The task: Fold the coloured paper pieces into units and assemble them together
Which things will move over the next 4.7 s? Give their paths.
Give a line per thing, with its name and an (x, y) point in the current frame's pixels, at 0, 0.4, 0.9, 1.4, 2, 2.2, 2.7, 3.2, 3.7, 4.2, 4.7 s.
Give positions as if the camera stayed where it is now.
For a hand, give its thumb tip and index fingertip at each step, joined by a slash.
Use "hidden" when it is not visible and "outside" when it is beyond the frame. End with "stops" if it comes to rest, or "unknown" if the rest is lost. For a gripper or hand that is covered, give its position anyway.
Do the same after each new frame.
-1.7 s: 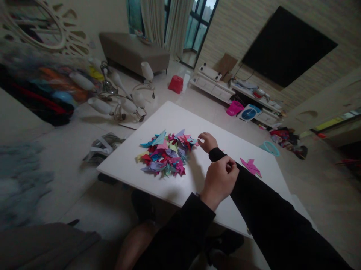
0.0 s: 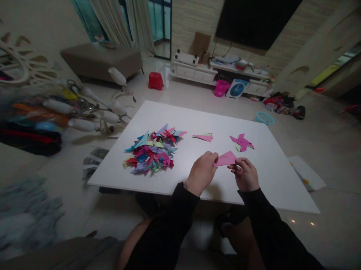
pink folded paper: (226, 159) (233, 160) (233, 158) (235, 156) (237, 156) (230, 154) (233, 156) (231, 156) (226, 156) (231, 153) (225, 153)
left hand: (215, 166)/(218, 164) (223, 169)/(225, 166) (231, 167)/(225, 164) (233, 167)/(225, 164) (229, 165)/(224, 163) (222, 162)/(220, 157) (228, 162)/(222, 161) (217, 166)/(220, 166) (209, 158)/(209, 157) (210, 152)/(209, 156) (209, 149)/(203, 152)
right hand: (233, 159)/(238, 161) (240, 160)/(243, 162) (228, 163)/(230, 158) (229, 163)/(231, 161) (229, 165)/(230, 159) (227, 164)/(229, 160) (232, 161)/(234, 160) (227, 158)/(229, 155) (232, 157)/(230, 154) (236, 155)/(232, 156) (230, 156)/(226, 156)

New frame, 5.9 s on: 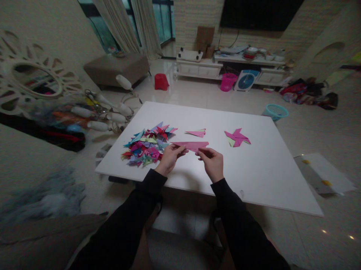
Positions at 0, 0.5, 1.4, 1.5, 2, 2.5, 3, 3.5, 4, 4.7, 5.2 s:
pink folded paper: (192, 146) (200, 151) (190, 148) (194, 143) (199, 131) (196, 132) stops
light blue folded paper: (136, 137) (136, 137) (136, 137) (136, 137) (136, 137) (136, 137) (140, 134) (138, 125) (198, 146) (200, 151) (199, 151)
left hand: (187, 146)/(185, 147) (192, 156)/(194, 151) (183, 150)/(184, 150) (187, 145)/(188, 146) (195, 135)/(197, 132) (179, 129)/(182, 127) (142, 138)/(136, 138) (136, 129)/(137, 129) (196, 145)/(195, 147) (199, 151)/(199, 150) (202, 152)/(198, 148)
right hand: (198, 151)/(198, 150) (203, 152)/(203, 151) (186, 182)/(183, 178) (183, 187)/(180, 183) (183, 187)/(181, 182) (180, 187)/(178, 183) (178, 185)/(178, 182) (181, 186)/(178, 182) (201, 144)/(198, 148) (204, 146)/(206, 149) (200, 147)/(202, 149)

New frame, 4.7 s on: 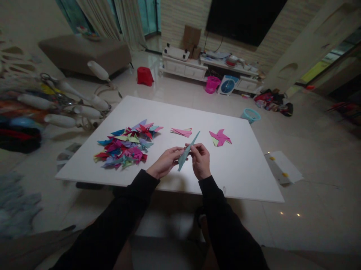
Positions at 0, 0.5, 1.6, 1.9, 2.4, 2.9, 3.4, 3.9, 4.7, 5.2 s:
light blue folded paper: (187, 151) (186, 151) (182, 159) (181, 155) (182, 159) (186, 154) (181, 152) (185, 157) (192, 158) (201, 142)
left hand: (187, 151)/(186, 150) (189, 152)/(185, 148) (184, 152)/(181, 149) (186, 151)/(182, 151) (186, 154)/(186, 153) (185, 155)/(186, 152) (184, 152)/(184, 152) (182, 147)/(181, 149) (172, 149)/(172, 146) (172, 150)/(171, 145)
right hand: (192, 146)/(193, 149) (187, 147)/(189, 149) (188, 152)/(191, 150) (188, 148)/(188, 151) (186, 151)/(190, 150) (190, 151)/(192, 153) (184, 152)/(187, 154) (188, 155)/(188, 155) (179, 159)/(177, 155) (187, 141)/(185, 140)

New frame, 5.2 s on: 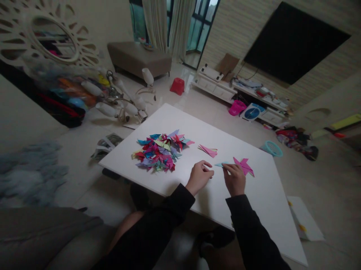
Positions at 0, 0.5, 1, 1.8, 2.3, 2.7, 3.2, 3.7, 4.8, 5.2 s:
light blue folded paper: (223, 165) (209, 146) (208, 150) stops
purple folded paper: (174, 133) (174, 133) (174, 133) (174, 134) (172, 136) (178, 127) (217, 169) (218, 170) (223, 181) (223, 183)
left hand: (212, 174)/(212, 168) (214, 173)/(215, 169) (211, 168)/(212, 165) (197, 157)/(196, 157) (192, 155)/(190, 157) (199, 157)/(200, 158) (208, 163)/(207, 161) (227, 173)/(222, 167) (236, 193)/(231, 183) (236, 192)/(231, 184)
right hand: (223, 167)/(220, 164) (214, 148)/(212, 150) (200, 141)/(199, 140) (175, 133)/(175, 130) (173, 137)/(171, 135) (181, 127)/(179, 128) (225, 178)/(227, 178) (223, 187)/(227, 181) (232, 184)/(231, 180) (232, 184)/(230, 180)

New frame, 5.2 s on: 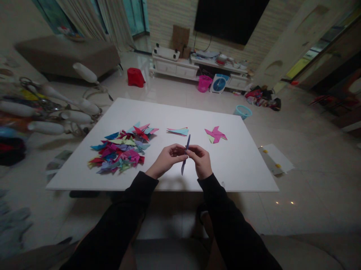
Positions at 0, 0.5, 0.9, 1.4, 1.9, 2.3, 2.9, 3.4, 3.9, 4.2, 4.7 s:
purple folded paper: (186, 154) (184, 155) (182, 156) (182, 157) (181, 159) (186, 161) (186, 158) (183, 161) (180, 162) (176, 159) (179, 166)
left hand: (189, 157)/(187, 151) (187, 153)/(187, 151) (185, 151)/(184, 152) (182, 149)/(179, 150) (186, 152)/(185, 156) (188, 158)/(186, 153) (191, 156)/(188, 151) (188, 153)/(186, 149) (186, 152)/(181, 153) (184, 153)/(182, 155) (185, 154)/(184, 157)

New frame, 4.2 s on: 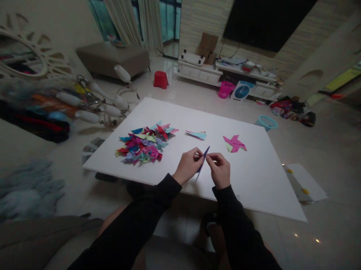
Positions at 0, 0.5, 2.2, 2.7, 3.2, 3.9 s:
purple folded paper: (202, 163) (208, 170) (198, 131) (197, 135) stops
pink folded paper: (173, 130) (173, 130) (173, 130) (173, 130) (182, 136) (203, 150)
left hand: (205, 158)/(203, 159) (206, 158)/(204, 161) (200, 129)/(197, 127) (188, 136)/(188, 133) unknown
right hand: (207, 156)/(207, 158) (205, 154)/(206, 157) (194, 192)/(191, 186) (189, 192)/(186, 186) (186, 191)/(183, 185) (210, 158)/(208, 158)

